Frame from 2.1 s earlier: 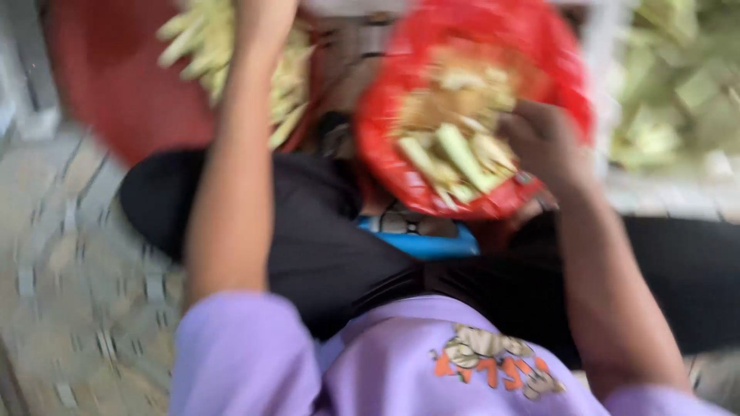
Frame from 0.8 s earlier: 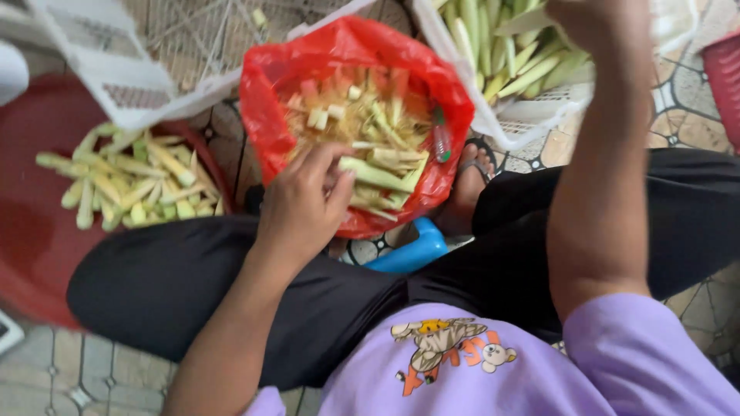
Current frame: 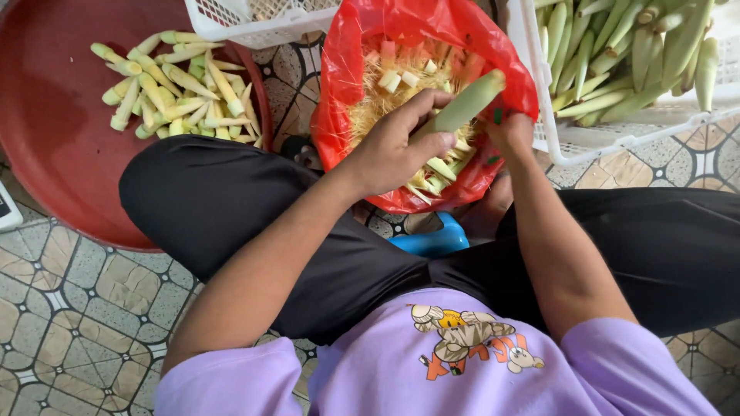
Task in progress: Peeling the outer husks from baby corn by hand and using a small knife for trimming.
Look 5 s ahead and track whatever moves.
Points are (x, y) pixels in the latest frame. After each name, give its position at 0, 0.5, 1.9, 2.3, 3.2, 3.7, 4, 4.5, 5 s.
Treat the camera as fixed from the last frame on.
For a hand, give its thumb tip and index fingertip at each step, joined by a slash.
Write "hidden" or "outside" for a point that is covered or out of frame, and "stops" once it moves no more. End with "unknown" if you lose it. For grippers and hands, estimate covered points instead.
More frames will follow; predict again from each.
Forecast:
baby corn ear: (460, 109) (424, 101) (413, 102) (403, 102) (394, 102) (390, 91) (391, 95) (392, 90) (394, 86)
small knife with green and clear handle: (496, 125) (506, 118) (481, 165) (467, 161) (452, 158) (452, 148) (449, 147) (451, 144) (453, 141)
left hand: (453, 139)/(461, 111) (441, 114)/(435, 85) (425, 119)/(420, 87) (407, 109)/(412, 108) (413, 106)/(411, 88) (416, 96)/(411, 49) (413, 98)/(403, 71) (414, 95)/(408, 57) (415, 92)/(413, 53)
right hand: (487, 126)/(500, 128) (483, 132)/(497, 85) (459, 118)/(461, 75) (459, 135)/(446, 76) (444, 129)/(445, 74) (446, 118)/(450, 63) (443, 118)/(447, 63) (448, 112)/(455, 56) (450, 112)/(461, 53)

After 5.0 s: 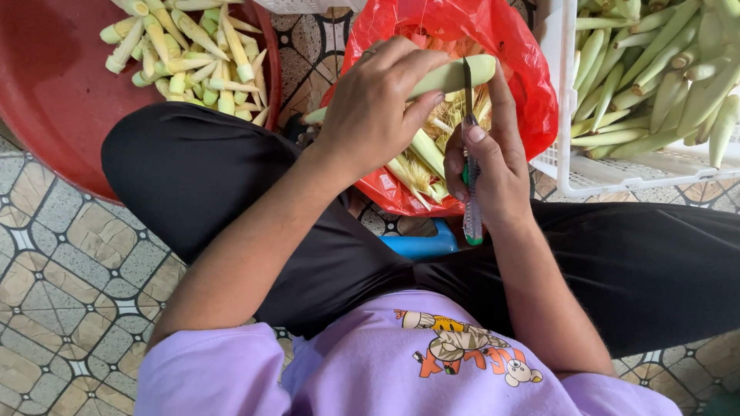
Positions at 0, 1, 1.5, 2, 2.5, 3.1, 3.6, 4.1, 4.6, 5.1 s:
baby corn ear: (419, 87) (438, 54) (401, 48) (444, 58) (424, 34) (413, 53) (450, 88) (453, 98) (441, 95) (420, 63)
small knife with green and clear handle: (471, 157) (468, 164) (464, 183) (497, 154) (451, 196) (494, 155) (500, 160) (509, 166) (522, 175) (522, 175)
corn husk: hidden hidden hidden hidden hidden hidden hidden (478, 99) (458, 117) (465, 112)
left hand: (439, 97)/(445, 56) (433, 65)/(445, 30) (408, 23)/(416, 2) (437, 65)/(453, 26) (410, 16)/outside (416, 65)/(414, 13) (457, 105)/(457, 65) (448, 102)/(459, 71) (459, 83)/(451, 58) (418, 39)/(405, 26)
right hand: (472, 126)/(494, 65) (468, 129)/(458, 74) (444, 128)/(442, 94) (512, 115)/(481, 53) (426, 144)/(414, 110) (491, 107)/(514, 93) (448, 114)/(461, 94) (477, 108)/(477, 94) (436, 114)/(464, 99) (457, 127)/(463, 96)

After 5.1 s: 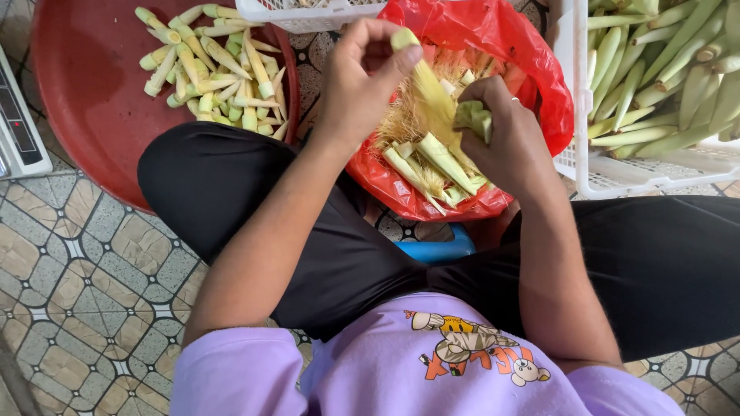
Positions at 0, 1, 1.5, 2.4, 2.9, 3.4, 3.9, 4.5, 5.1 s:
baby corn ear: (423, 76) (479, 98) (489, 92) (475, 117) (493, 91) (507, 81) (511, 77) (456, 108) (405, 121)
corn husk: (472, 120) (478, 152) (478, 152) (478, 152) (478, 152) (478, 152) (478, 152) (478, 152) hidden
left hand: (420, 54)/(408, 43) (458, 135)/(446, 131) (432, 91)/(433, 63) (444, 94)/(439, 109) (470, 140)/(469, 117) (471, 130)/(450, 149) (478, 129)/(465, 114) (460, 86)/(462, 70) (415, 113)/(402, 98)
right hand: (465, 135)/(470, 104) (474, 96)/(482, 64) (513, 93)/(511, 60) (473, 113)/(476, 69) (512, 90)/(523, 42) (547, 62)/(566, 34) (545, 57)/(569, 27) (463, 98)/(469, 80) (433, 95)/(430, 82)

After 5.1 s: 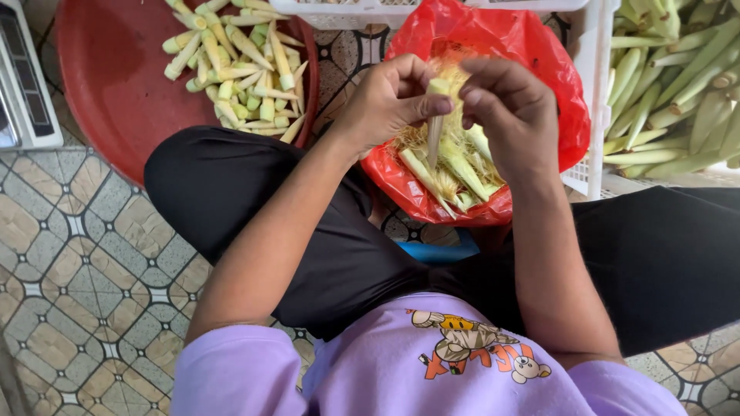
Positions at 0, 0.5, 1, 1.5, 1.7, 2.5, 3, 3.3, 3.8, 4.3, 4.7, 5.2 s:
baby corn ear: (436, 116) (291, 84) hidden hidden hidden hidden hidden hidden hidden hidden hidden hidden
thick baby corn ear: hidden hidden hidden hidden (679, 140) (699, 87) (512, 131) (511, 141) (488, 118) (482, 119) (480, 121) (492, 134)
small knife with green and clear handle: (547, 179) (547, 179) (547, 179) (547, 179) (547, 179) (547, 179) (540, 171) (556, 196) (557, 192) (519, 164) (519, 154) (544, 196)
left hand: (449, 107)/(434, 94) (296, 54)/(284, 57) (324, 48)/(314, 49) (453, 176)/(464, 145) (452, 168)/(460, 138) (532, 160)/(563, 95) (528, 175)/(514, 118) (509, 167)/(515, 131) (508, 141)/(495, 119) (497, 144)/(507, 107) (497, 143)/(499, 120) (501, 154)/(508, 129)
right hand: (465, 93)/(464, 80) (456, 93)/(448, 92) (479, 119)/(488, 112) (656, 132)/(660, 125) (652, 130)/(655, 139) (736, 119)/outside (547, 151)/(552, 142) (545, 155)/(557, 154) (560, 188)/(583, 112) (517, 181)/(528, 106) (513, 161)/(516, 115) (519, 154)/(528, 118)

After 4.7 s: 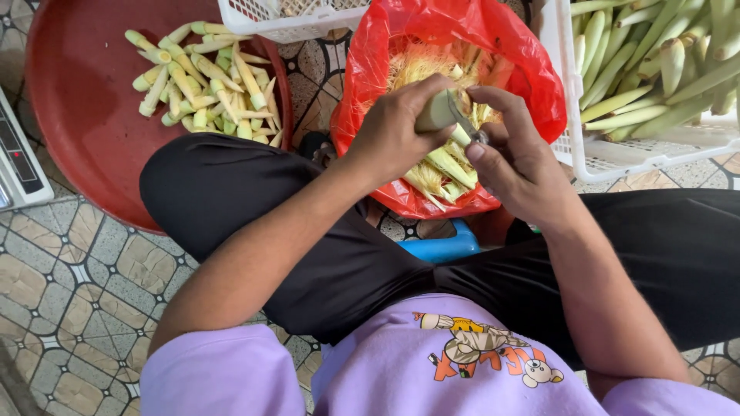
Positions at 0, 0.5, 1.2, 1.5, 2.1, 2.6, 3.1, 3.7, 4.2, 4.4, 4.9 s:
thick baby corn ear: (437, 111) (452, 122) (406, 104) (415, 101) (422, 91) (424, 85) (423, 75) (412, 83) (402, 88) stops
small knife with green and clear handle: (476, 139) (511, 175) (520, 151) (494, 156) (483, 156) (488, 147) (486, 143) (486, 142) (477, 143) stops
left hand: (458, 130)/(454, 107) (464, 140)/(466, 115) (424, 74)/(443, 66) (430, 87)/(431, 107) (436, 84)/(429, 100) (451, 91)/(453, 37) (454, 73)/(442, 62) (452, 82)/(442, 34) (443, 75)/(426, 78) (445, 81)/(427, 62) (444, 90)/(431, 63)
right hand: (471, 146)/(468, 100) (480, 138)/(483, 101) (522, 106)/(523, 41) (491, 129)/(493, 60) (475, 123)/(484, 60) (482, 113)/(497, 53) (482, 112)/(494, 47) (483, 112)/(496, 49) (473, 114)/(485, 51) stops

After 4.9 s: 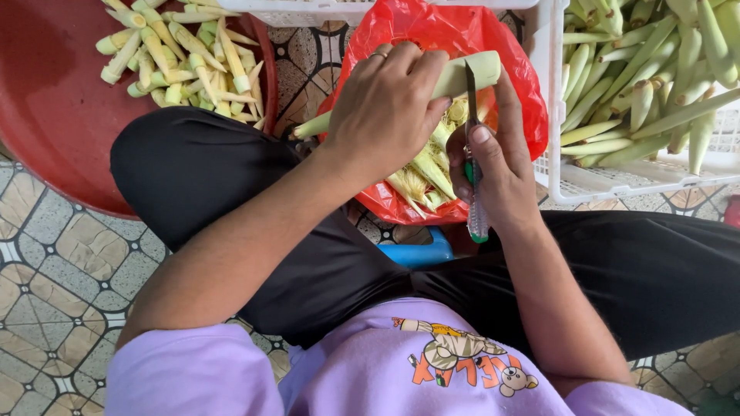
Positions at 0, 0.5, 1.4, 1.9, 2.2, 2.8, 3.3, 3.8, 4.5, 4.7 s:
thick baby corn ear: (407, 92) (413, 85) (446, 36) (437, 53) (458, 42) (436, 29) (431, 59) (456, 83) (435, 90) (443, 83)
small knife with green and clear handle: (474, 156) (476, 151) (449, 178) (505, 147) (514, 149) (469, 208) hidden hidden hidden hidden
thick corn husk: hidden hidden hidden hidden hidden hidden hidden (478, 90) (463, 107) (481, 100)
left hand: (446, 101)/(437, 72) (437, 88)/(439, 59) (454, 39)/(460, 5) (452, 51)/(449, 12) (453, 51)/(461, 16) outside (432, 71)/(427, 15) (464, 108)/(466, 53) (456, 74)/(446, 33) (437, 64)/(452, 13)
right hand: (477, 129)/(496, 70) (475, 123)/(495, 59) (448, 133)/(435, 94) (508, 99)/(477, 45) (526, 97)/(500, 30) (439, 144)/(439, 131) (486, 102)/(489, 93) (460, 116)/(460, 83) (438, 121)/(468, 87) (445, 114)/(467, 63)

